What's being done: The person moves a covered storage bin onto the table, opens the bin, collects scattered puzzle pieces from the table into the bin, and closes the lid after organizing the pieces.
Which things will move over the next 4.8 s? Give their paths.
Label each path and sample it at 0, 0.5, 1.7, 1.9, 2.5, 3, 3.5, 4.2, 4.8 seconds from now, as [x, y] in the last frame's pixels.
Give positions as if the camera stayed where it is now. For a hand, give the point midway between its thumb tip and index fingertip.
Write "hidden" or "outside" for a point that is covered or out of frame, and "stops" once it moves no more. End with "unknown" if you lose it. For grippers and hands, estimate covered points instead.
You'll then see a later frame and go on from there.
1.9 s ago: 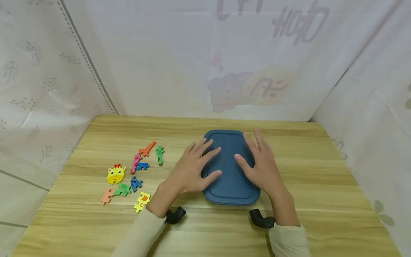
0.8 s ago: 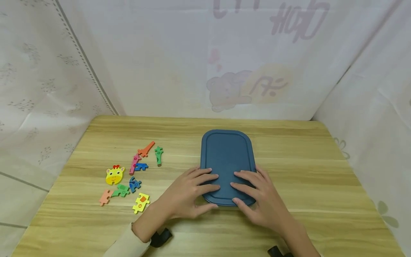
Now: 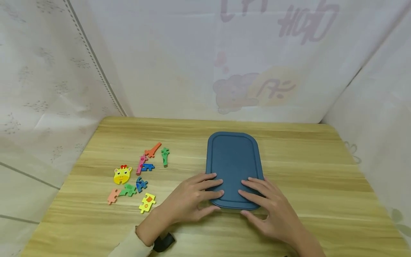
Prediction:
right hand: [246, 204] [248, 203] [249, 203] [250, 203] [250, 203] [250, 203] [251, 204] [252, 203] [281, 162]

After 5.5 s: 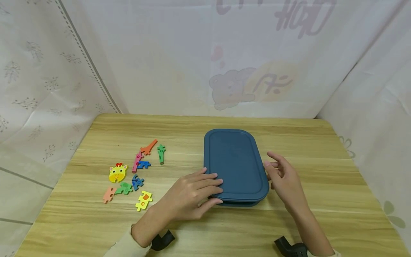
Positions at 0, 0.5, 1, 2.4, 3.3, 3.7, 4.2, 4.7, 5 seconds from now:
blue plastic bin lid: [234, 163] [234, 164] [234, 164] [253, 162] [276, 168] [283, 172] [287, 177] stops
left hand: [230, 197] [231, 199] [233, 201] [214, 164] [211, 164] stops
right hand: [273, 157] [270, 158] [265, 160] [285, 160] [307, 168] [315, 172] [320, 175] [318, 177] [319, 179]

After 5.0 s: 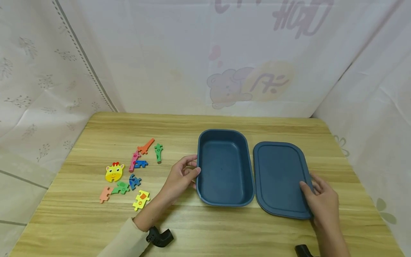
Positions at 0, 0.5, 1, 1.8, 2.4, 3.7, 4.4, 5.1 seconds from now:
left hand: [206, 163] [207, 163] [207, 163] [206, 163] [207, 162] [207, 163] [206, 163] [197, 157]
right hand: [315, 178] [316, 181] [317, 184] [311, 167] [280, 157] [256, 156] stops

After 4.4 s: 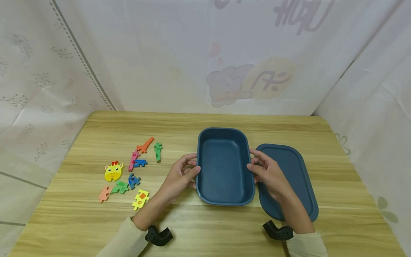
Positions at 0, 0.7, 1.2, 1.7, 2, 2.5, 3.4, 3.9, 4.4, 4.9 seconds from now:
left hand: [206, 162] [197, 156] [190, 154] [182, 150] [176, 148] [170, 147] [168, 150] stops

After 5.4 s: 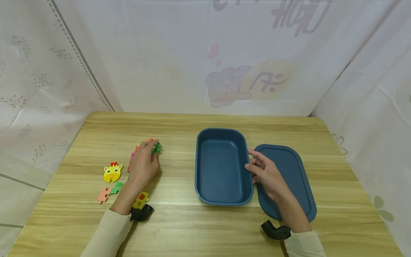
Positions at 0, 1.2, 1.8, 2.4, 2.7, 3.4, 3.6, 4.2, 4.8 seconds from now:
long green puzzle piece: [156, 151] [162, 152] [167, 152] [170, 152] [171, 151] [176, 151] [178, 151] [181, 151] [186, 150]
left hand: [164, 148] [168, 145] [174, 147] [177, 147] [178, 147] [184, 145] [186, 145] [189, 145] [194, 144]

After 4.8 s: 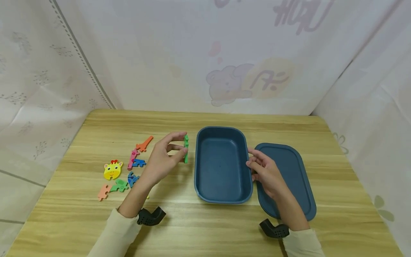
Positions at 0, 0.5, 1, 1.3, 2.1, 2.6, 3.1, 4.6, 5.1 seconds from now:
long green puzzle piece: [186, 148] [192, 150] [199, 150] [201, 151] [212, 155] [213, 155] [215, 159] [218, 168] [218, 168]
left hand: [195, 142] [200, 143] [208, 144] [210, 145] [222, 150] [224, 153] [226, 157] [229, 159] [225, 156]

